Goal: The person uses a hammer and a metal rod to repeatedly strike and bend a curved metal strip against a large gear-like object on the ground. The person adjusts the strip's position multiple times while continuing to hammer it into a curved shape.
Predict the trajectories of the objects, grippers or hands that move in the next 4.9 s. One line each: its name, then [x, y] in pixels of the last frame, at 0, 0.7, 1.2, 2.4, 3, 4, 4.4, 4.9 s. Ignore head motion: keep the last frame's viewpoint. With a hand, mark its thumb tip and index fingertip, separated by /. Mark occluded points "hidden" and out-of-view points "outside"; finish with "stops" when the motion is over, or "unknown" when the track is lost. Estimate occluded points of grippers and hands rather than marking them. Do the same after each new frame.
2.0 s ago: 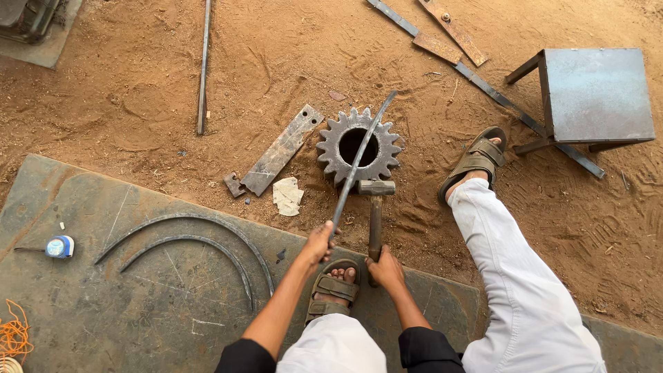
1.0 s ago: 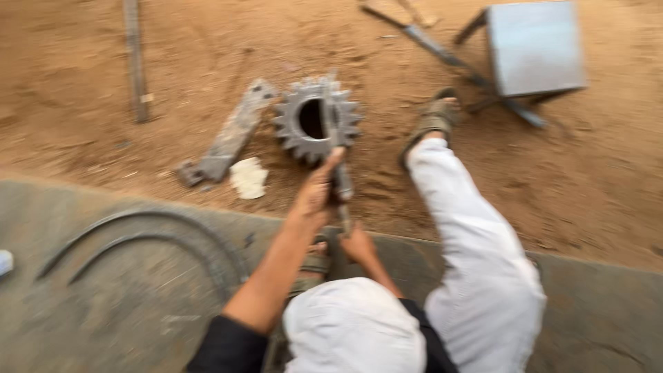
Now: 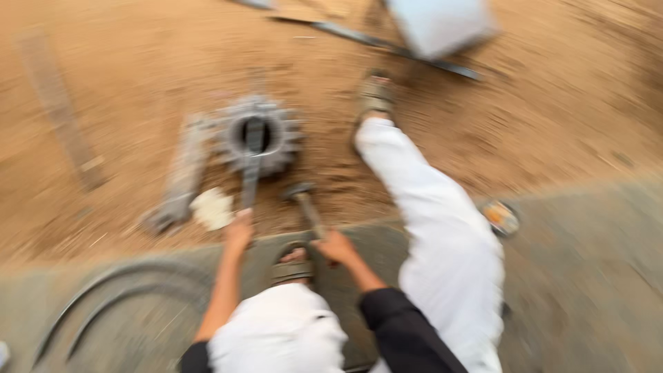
curved metal rod: [252, 166] [208, 145] [203, 129] [198, 130] [204, 131] [205, 157] [208, 180] [202, 156]
hammer with wooden handle: [310, 212] [267, 168] [266, 175] [247, 147] [252, 130] [312, 30] [265, 149] [256, 108]
left hand: [237, 215]/[237, 221] [199, 190]/[214, 208] [195, 188]/[209, 207] [187, 187]/[201, 213] [193, 194]/[200, 219] [180, 206]/[185, 230] [173, 213]/[166, 203] [172, 216]/[174, 240]
right hand: [311, 246]/[321, 249] [255, 207]/[272, 195] [258, 212]/[271, 200] [210, 180]/[225, 179] [221, 176]/[235, 170] [257, 118]/[260, 119] [246, 186]/[258, 177] [242, 154]/[255, 147]

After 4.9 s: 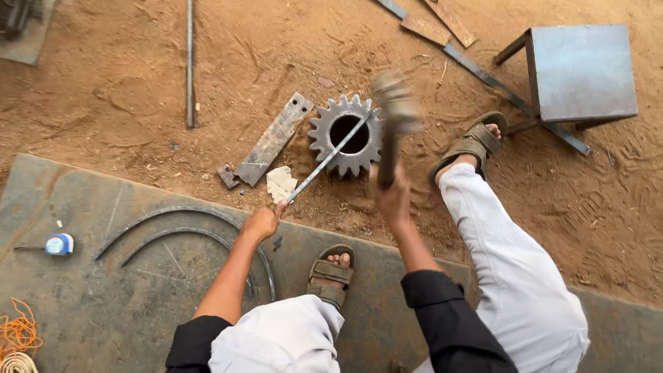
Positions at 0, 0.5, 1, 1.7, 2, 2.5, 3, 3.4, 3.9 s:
curved metal rod: [324, 163] [325, 176] [317, 177] [314, 169] [267, 190] [346, 142] [344, 138] [347, 143] [348, 145]
hammer with wooden handle: [391, 137] [461, 121] [409, 112] [398, 203] [412, 227] [412, 227] [400, 206] [403, 212] [407, 207]
left hand: [285, 207]/[274, 227] [279, 214]/[265, 230] [278, 209]/[262, 227] [279, 206]/[261, 221] [243, 212]/[205, 214] [309, 217]/[293, 211] [313, 189]/[306, 193] [312, 194]/[307, 201] [305, 198]/[303, 209]
right hand: [373, 177]/[385, 173] [404, 162]/[411, 169] [392, 179]/[403, 181] [386, 251]/[392, 259] [351, 214]/[368, 180] [316, 171]/[313, 173] [390, 217]/[402, 215] [391, 242]/[406, 233] [389, 248]/[412, 231]

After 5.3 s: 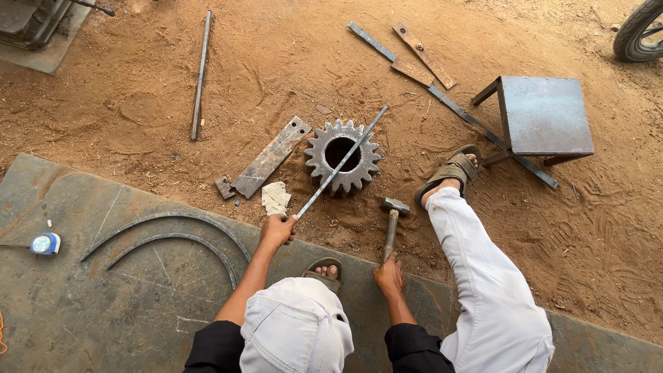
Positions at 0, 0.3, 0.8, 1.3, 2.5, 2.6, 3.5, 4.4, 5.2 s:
curved metal rod: [337, 170] [337, 168] [336, 168] [335, 169] [337, 159] [337, 163] [334, 164] [323, 151] [322, 170]
hammer with wooden handle: [392, 230] [392, 229] [392, 228] [391, 228] [386, 229] [385, 230] [385, 229] [348, 156] [365, 154]
left hand: [295, 217]/[293, 225] [295, 215]/[293, 225] [295, 215]/[293, 223] [295, 217]/[292, 224] [307, 206]/[300, 210] [313, 206]/[309, 213] [303, 202]/[296, 211] [300, 186]/[298, 203] [297, 198]/[291, 213]
right hand: [381, 271]/[398, 252] [381, 270]/[399, 251] [380, 269]/[398, 249] [380, 270]/[398, 249] [376, 270]/[393, 251] [375, 270]/[392, 250] [374, 245]/[373, 248] [339, 167]/[347, 171] [343, 190]/[353, 194]

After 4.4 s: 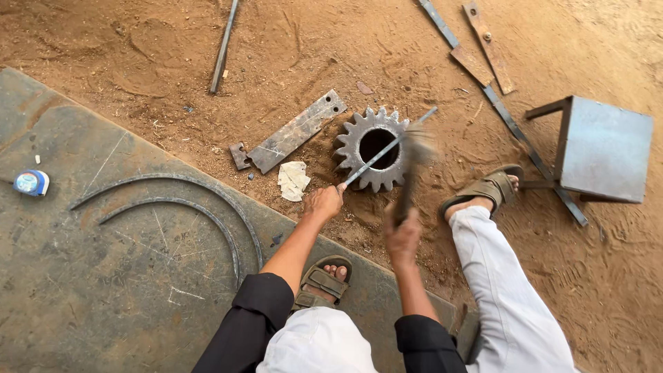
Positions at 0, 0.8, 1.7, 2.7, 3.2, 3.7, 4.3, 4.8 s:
curved metal rod: [377, 156] [370, 176] [361, 182] [355, 190] [380, 176] [391, 144] [389, 137] [383, 153]
hammer with wooden handle: [409, 176] [429, 180] [648, 194] [421, 194] [397, 209] [389, 199] [424, 158] [621, 214]
left hand: [343, 189]/[334, 204] [336, 200]/[324, 212] [320, 214]/[309, 224] [312, 213]/[301, 222] [356, 202]/[354, 222] [354, 173]/[344, 185] [351, 173]/[342, 190] [339, 186]/[329, 199]
right hand: [400, 191]/[407, 197] [398, 219]/[404, 223] [491, 183]/[498, 188] [407, 238]/[410, 231] [378, 255]/[381, 263] [373, 233]/[379, 246] [395, 185]/[400, 195] [481, 148]/[490, 153]

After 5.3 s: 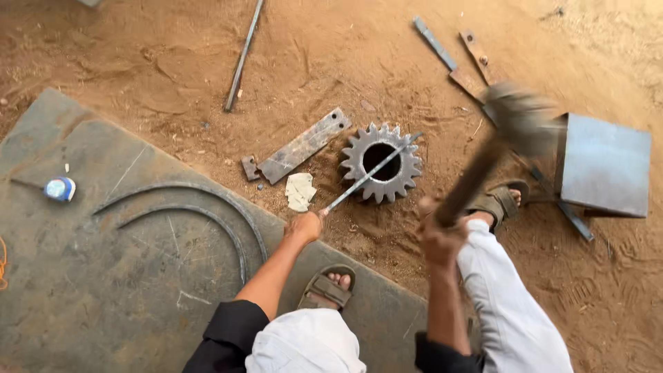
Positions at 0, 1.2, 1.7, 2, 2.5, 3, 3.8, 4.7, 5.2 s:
curved metal rod: [360, 181] [350, 190] [349, 197] [350, 190] [338, 201] [373, 164] [381, 149] [366, 170] [358, 162]
hammer with wooden handle: [487, 157] [430, 197] [526, 223] [439, 170] [404, 190] [391, 214] [535, 222] [414, 189] [397, 168]
left hand: [322, 211]/[313, 219] [309, 222]/[296, 235] [308, 226]/[291, 237] [305, 227]/[289, 239] [302, 226]/[285, 236] [337, 206]/[330, 207] [341, 187]/[333, 203] [329, 194]/[322, 211] [322, 200]/[312, 212]
right hand: [430, 202]/[433, 199] [396, 228]/[400, 237] [434, 188]/[438, 191] [406, 224]/[411, 234] [393, 230]/[405, 239] [377, 255]/[383, 270] [431, 171]/[433, 175] [380, 215]/[388, 217] [375, 217]/[382, 220]

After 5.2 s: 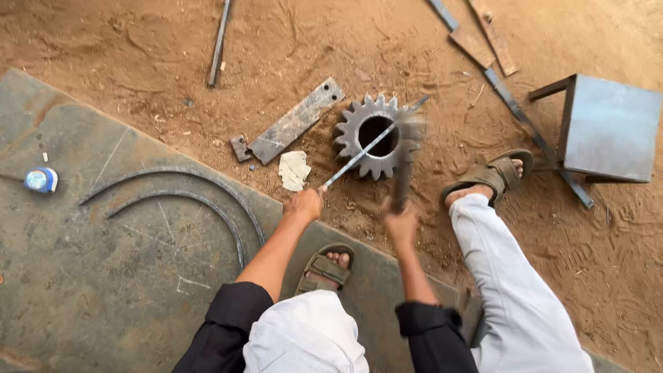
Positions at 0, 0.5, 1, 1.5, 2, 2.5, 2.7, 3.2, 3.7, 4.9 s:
curved metal rod: [363, 153] [364, 166] [355, 170] [352, 171] [351, 185] [356, 168] [362, 174] [411, 147] [395, 150] [400, 129]
hammer with wooden handle: [404, 161] [592, 207] [609, 142] [463, 139] [418, 194] [474, 151] [427, 190] [416, 206] [407, 201] [576, 187]
left hand: [324, 194]/[314, 205] [321, 201]/[308, 205] [316, 199]/[302, 209] [314, 201]/[298, 211] [308, 203]/[295, 208] [307, 206]/[293, 211] [310, 203]/[296, 208] [367, 182]/[357, 183] [348, 185]/[338, 181] [354, 163]/[342, 181]
right hand: [380, 212]/[387, 215] [457, 173]/[464, 180] [475, 176]/[483, 176] [419, 204]/[423, 207] [401, 222]/[408, 228] [439, 174]/[442, 186] [406, 234]/[409, 237] [399, 256]/[403, 265] [386, 241]/[391, 252] [492, 206]/[485, 185]

